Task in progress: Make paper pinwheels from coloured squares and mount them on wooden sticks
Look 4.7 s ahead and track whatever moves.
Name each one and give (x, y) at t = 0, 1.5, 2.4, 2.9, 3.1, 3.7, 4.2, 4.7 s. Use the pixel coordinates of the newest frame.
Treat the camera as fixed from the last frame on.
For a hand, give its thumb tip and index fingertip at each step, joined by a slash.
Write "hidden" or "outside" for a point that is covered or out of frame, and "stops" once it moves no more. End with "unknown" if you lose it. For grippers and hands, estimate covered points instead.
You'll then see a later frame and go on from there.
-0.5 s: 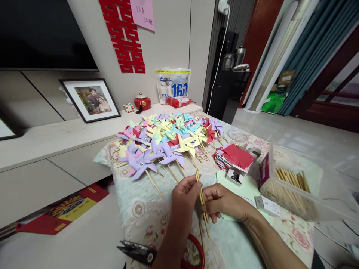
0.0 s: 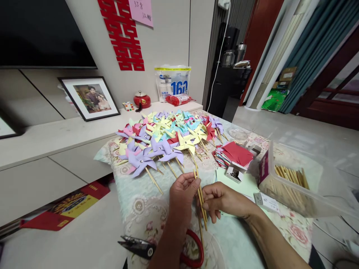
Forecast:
wooden stick: (201, 194) (200, 194) (208, 183) (195, 191) (187, 184) (186, 178) (181, 176) (182, 176)
wooden stick: (201, 203) (190, 205) (194, 224) stops
left hand: (202, 179)/(197, 176) (194, 177)/(191, 179) (211, 186)/(208, 187) (193, 174)/(189, 175) (182, 172)/(179, 174) (193, 174)/(189, 174) (190, 173)/(186, 177) (191, 173)/(185, 179)
right hand: (202, 210)/(203, 209) (200, 211)/(202, 205) (208, 176)/(210, 182) (206, 176)/(208, 184) (201, 184)/(203, 196) (200, 186)/(205, 195) (202, 184)/(205, 191) (201, 188)/(204, 196)

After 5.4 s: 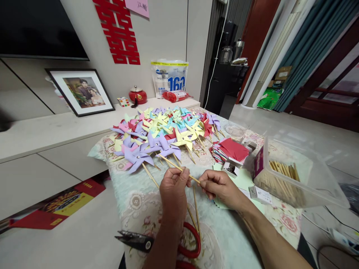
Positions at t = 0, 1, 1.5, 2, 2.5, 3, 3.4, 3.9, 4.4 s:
wooden stick: (181, 170) (191, 203) (200, 209) (200, 209) (200, 209) (186, 191) (186, 194) (181, 196) (184, 207)
wooden stick: (191, 214) (191, 214) (191, 214) (191, 214) (191, 214) (183, 191) (183, 193) (179, 196) (181, 207)
wooden stick: (196, 210) (196, 210) (196, 210) (196, 210) (196, 210) (195, 191) (185, 195) (180, 197) (182, 208)
red paper square: (234, 149) (234, 149) (232, 149) (228, 144) (227, 144) (229, 145) (230, 147) (234, 133) (219, 173)
left hand: (190, 168)/(183, 174) (175, 174)/(170, 166) (184, 174)/(181, 168) (188, 174)/(186, 170) (205, 186)/(208, 185) (215, 219)/(215, 217) (200, 223)/(201, 224) (196, 222)/(201, 224) (190, 219)/(195, 212)
right hand: (199, 184)/(201, 188) (209, 224)/(214, 233) (242, 142)/(236, 143) (229, 151)/(232, 149) (232, 150)/(232, 150) (239, 150)/(234, 148) (240, 141)/(234, 138) (246, 131)/(239, 127) (225, 173)/(221, 168)

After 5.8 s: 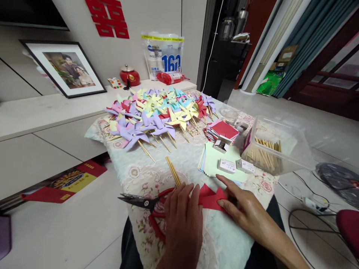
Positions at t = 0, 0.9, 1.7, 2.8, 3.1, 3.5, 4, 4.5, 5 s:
left hand: (197, 202)/(200, 187) (216, 223)/(213, 207) (214, 230)/(221, 214) (218, 232)/(222, 213) (219, 229)/(222, 210) (220, 228)/(222, 211) (220, 228)/(223, 210) (220, 227)/(222, 209) (222, 226)/(221, 207)
right hand: (220, 198)/(216, 175) (218, 195)/(216, 178) (221, 202)/(218, 197) (224, 204)/(227, 209) (221, 199)/(226, 203) (218, 192)/(225, 200) (219, 189)/(224, 197) (219, 190)/(225, 196) (227, 190)/(228, 181)

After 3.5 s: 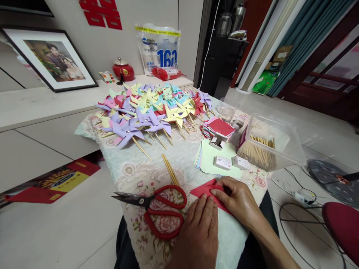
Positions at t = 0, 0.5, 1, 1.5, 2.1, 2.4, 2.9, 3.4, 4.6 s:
right hand: (214, 188)/(221, 196) (215, 186)/(220, 193) (215, 187)/(221, 193) (223, 186)/(224, 178) (230, 209)/(230, 191) (225, 210)/(229, 182) (221, 201)/(223, 177) (223, 197)/(220, 175) (222, 197)/(220, 176)

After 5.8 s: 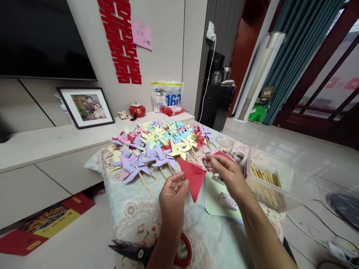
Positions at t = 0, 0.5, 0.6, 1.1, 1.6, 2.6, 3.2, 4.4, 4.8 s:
red paper square: (193, 177) (192, 183) (194, 183) (195, 186) (193, 183) (193, 189) (197, 197) (194, 192) (195, 193)
left hand: (190, 180)/(184, 175) (190, 185)/(183, 177) (191, 186)/(184, 178) (189, 181)/(190, 171) (189, 183)/(184, 175) (190, 184)/(185, 182) (194, 191)/(193, 188) (189, 185)/(187, 184) (187, 185)/(185, 184)
right hand: (211, 160)/(206, 159) (198, 176)/(199, 174) (196, 178)/(200, 179) (199, 179)/(202, 182) (202, 175)/(205, 180) (198, 183)/(197, 179) (198, 188)/(196, 190) (195, 186)/(200, 190) (195, 186)/(198, 191)

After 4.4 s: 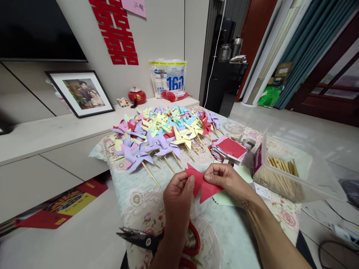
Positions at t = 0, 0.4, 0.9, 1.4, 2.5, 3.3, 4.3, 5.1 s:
red paper square: (202, 184) (202, 184) (202, 188) (202, 192) (197, 189) (190, 180) stops
left hand: (196, 176)/(194, 174) (193, 176)/(191, 175) (195, 177)/(193, 173) (194, 177)/(191, 176) (191, 173)/(188, 177) (190, 173)/(186, 173) (193, 173)/(191, 171) (194, 174)/(191, 173)
right hand: (203, 177)/(208, 181) (202, 177)/(205, 182) (201, 177)/(204, 184) (197, 183)/(201, 185) (199, 179)/(207, 186) (202, 178)/(202, 178) (199, 173)/(205, 178) (200, 170)/(203, 177)

